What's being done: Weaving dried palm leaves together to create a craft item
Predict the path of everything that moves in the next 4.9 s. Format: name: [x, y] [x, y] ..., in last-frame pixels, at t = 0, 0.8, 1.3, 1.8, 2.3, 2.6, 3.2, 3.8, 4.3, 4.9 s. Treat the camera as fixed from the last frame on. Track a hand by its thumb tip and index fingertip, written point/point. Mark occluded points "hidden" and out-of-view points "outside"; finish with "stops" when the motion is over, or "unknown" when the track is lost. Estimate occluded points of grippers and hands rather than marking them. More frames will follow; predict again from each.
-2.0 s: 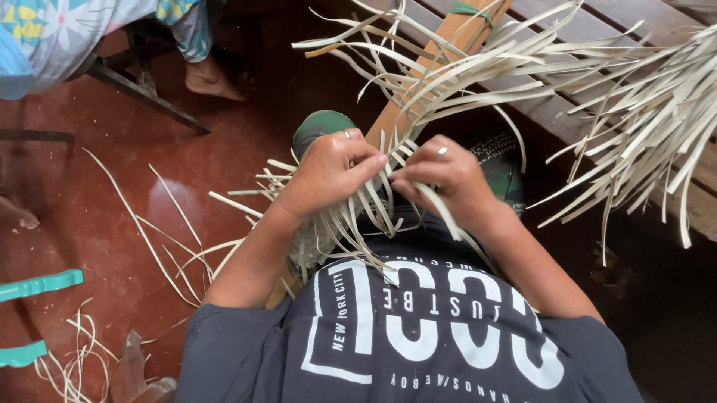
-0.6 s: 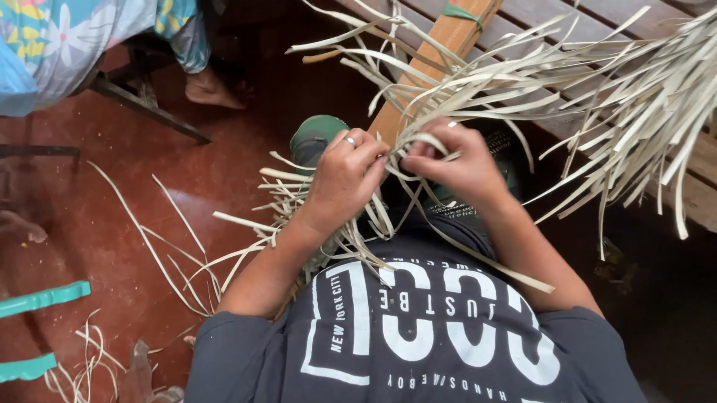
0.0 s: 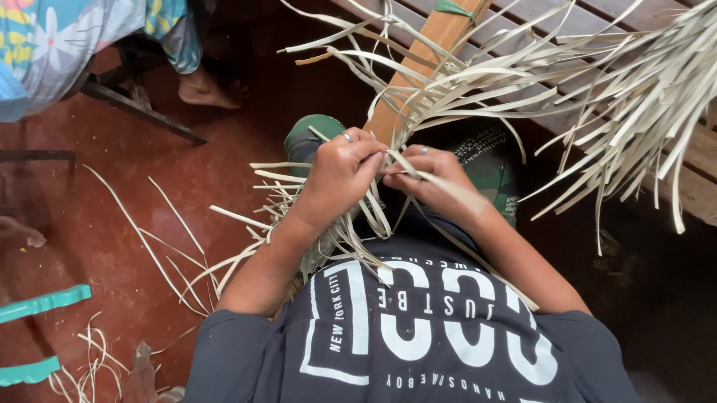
woven palm-leaf piece clamped in wooden slats: [365, 177] [363, 178] [366, 175] [366, 174] [366, 174] [365, 176] [366, 174] [371, 169] stops
left hand: [383, 152]/[386, 152] [385, 150]/[377, 156] [393, 150]/[395, 149] [391, 154]/[394, 146] [398, 152]/[395, 152] [391, 151]/[391, 152] [396, 148]/[395, 146] [395, 141]/[390, 138] [396, 137]/[391, 135] [392, 136]/[391, 136]
right hand: [390, 180]/[389, 179] [421, 155]/[422, 145] [393, 148]/[398, 132] [394, 138]/[400, 136] [421, 171]/[432, 164] [403, 165]/[409, 165] [411, 131]/[411, 126] [404, 162]/[412, 145] [413, 148]/[421, 134] [427, 135]/[436, 128]

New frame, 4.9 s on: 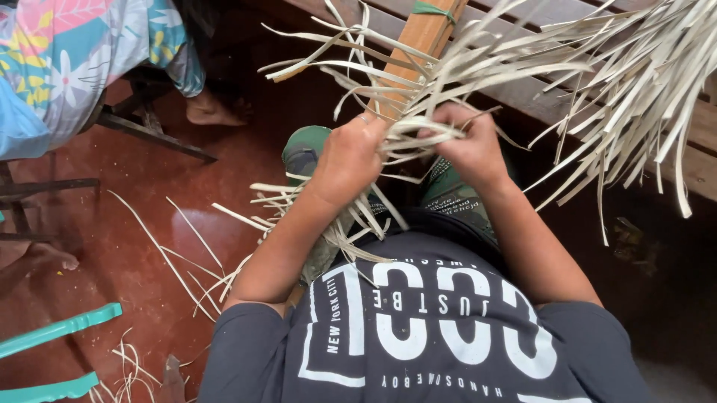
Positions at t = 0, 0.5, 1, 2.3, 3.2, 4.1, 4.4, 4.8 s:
woven palm-leaf piece clamped in wooden slats: [361, 170] [359, 169] [356, 166] [347, 194] [339, 203] [349, 198] [341, 203] [337, 205]
left hand: [379, 141]/[378, 141] [372, 134]/[364, 130] [366, 145]/[366, 142] [370, 163]/[358, 171] [321, 186]/[318, 190] [358, 176]/[353, 154] [352, 183]/[345, 165] [361, 160]/[345, 135]
right hand: [411, 137]/[420, 129] [466, 157]/[437, 179] [368, 162]/[363, 132] [387, 179]/[386, 188] [349, 174]/[348, 169] [369, 161]/[365, 158] [362, 158]/[369, 158] [345, 153]/[360, 162]

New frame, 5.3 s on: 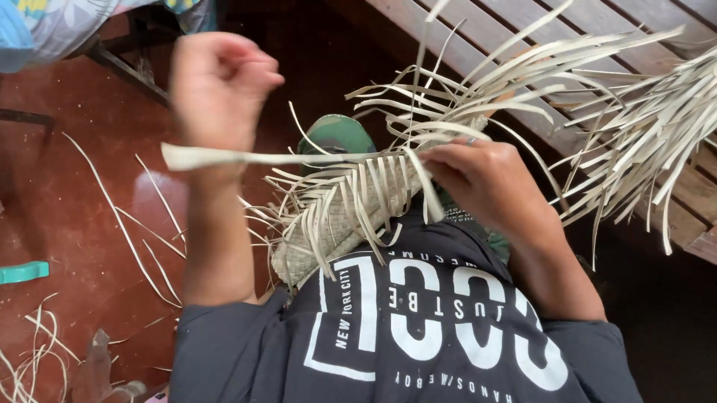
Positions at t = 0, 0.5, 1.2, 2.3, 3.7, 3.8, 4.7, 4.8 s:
left hand: [280, 65]/[246, 50] [347, 156]/[368, 155] [361, 150]/[362, 155] [372, 161]/[360, 165] [386, 161]/[369, 167] [383, 158]/[373, 162] [390, 162]/[378, 166] [381, 161]/[379, 148]
right hand: [426, 167]/[417, 158] [442, 171]/[438, 164] [392, 175]/[401, 197] [469, 147]/[453, 151] [393, 208]/[393, 206] [423, 183]/[416, 178] [432, 148]/[423, 142] [417, 176]/[419, 145]

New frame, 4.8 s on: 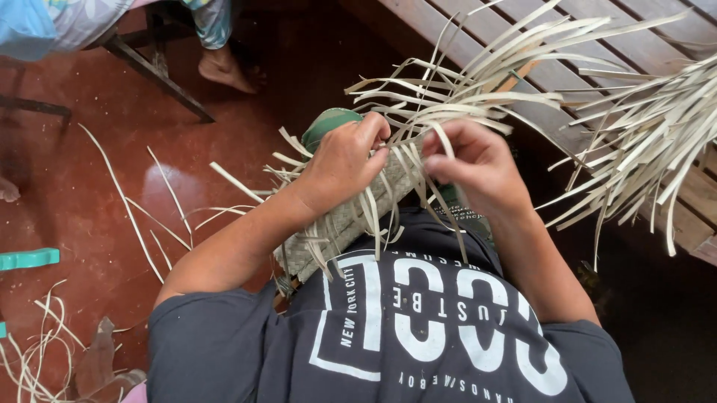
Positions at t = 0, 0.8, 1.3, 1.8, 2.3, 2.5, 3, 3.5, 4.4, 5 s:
woven palm-leaf piece clamped in wooden slats: [378, 185] [385, 183] [384, 183] [388, 176] [389, 178] [390, 178] [388, 180] [389, 176] [391, 174] [396, 168]
left hand: [384, 153]/[382, 139] [392, 152]/[387, 151] [399, 147]/[395, 152] [404, 141]/[401, 139] [407, 142]/[399, 147] [406, 143]/[401, 143] [411, 148]/[405, 142] [416, 151]/[409, 146] [416, 141]/[408, 138] [420, 139]/[413, 132]
right hand: [418, 166]/[421, 136] [413, 173]/[418, 171] [410, 152]/[407, 151] [409, 137]/[415, 133] [422, 188]/[426, 180] [422, 158]/[429, 157] [457, 135]/[458, 133] [437, 113]/[445, 111] [462, 118]/[460, 110] [436, 112]/[437, 110]

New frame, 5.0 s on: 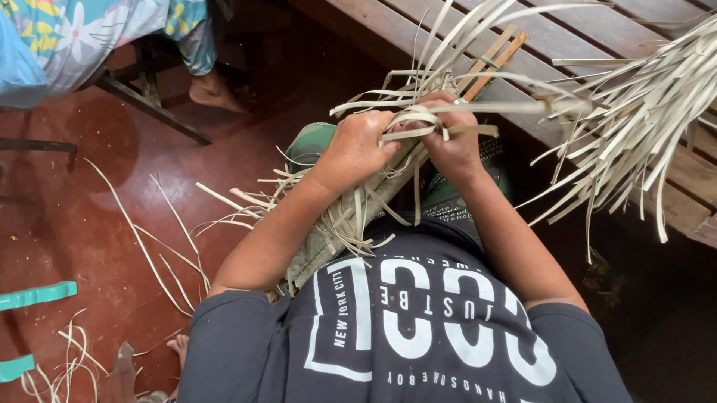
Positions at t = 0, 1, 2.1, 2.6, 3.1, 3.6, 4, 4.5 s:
woven palm-leaf piece clamped in wooden slats: [375, 176] [376, 171] [363, 175] [356, 177] [358, 179] [364, 181] [362, 180] [358, 181]
left hand: [396, 145]/[389, 139] [396, 105]/[384, 114] [343, 140]/[345, 138] [349, 100]/[372, 85] [350, 55]/[336, 67] [383, 153]/[363, 127] [401, 163]/[403, 149] [413, 223]/[405, 232]
right hand: [408, 117]/[409, 116] [376, 197]/[368, 198] [375, 137]/[383, 129] [375, 135]/[385, 134] [375, 136]/[387, 135] [399, 110]/[390, 118] [391, 109]/[376, 99] [409, 117]/[402, 112]

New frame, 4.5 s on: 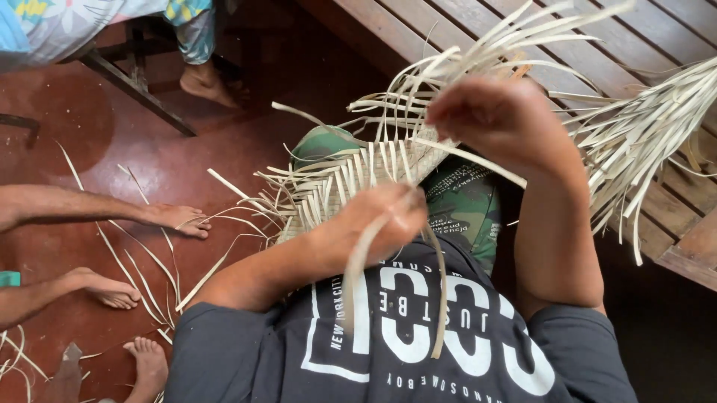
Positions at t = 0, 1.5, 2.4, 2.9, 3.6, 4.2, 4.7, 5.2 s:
left hand: [431, 227]/[419, 236] [358, 136]/[362, 142] [380, 141]/[355, 161] [384, 148]/[373, 156] [383, 150]/[370, 158] [383, 151]/[382, 159] [397, 156]/[389, 162] [398, 161]/[384, 157]
right hand: [435, 125]/[430, 120] [399, 131]/[398, 127] [473, 51]/outside [415, 145]/[406, 156] [387, 140]/[393, 133] [407, 160]/[413, 156] [395, 172]/[400, 185] [396, 178]/[395, 179]

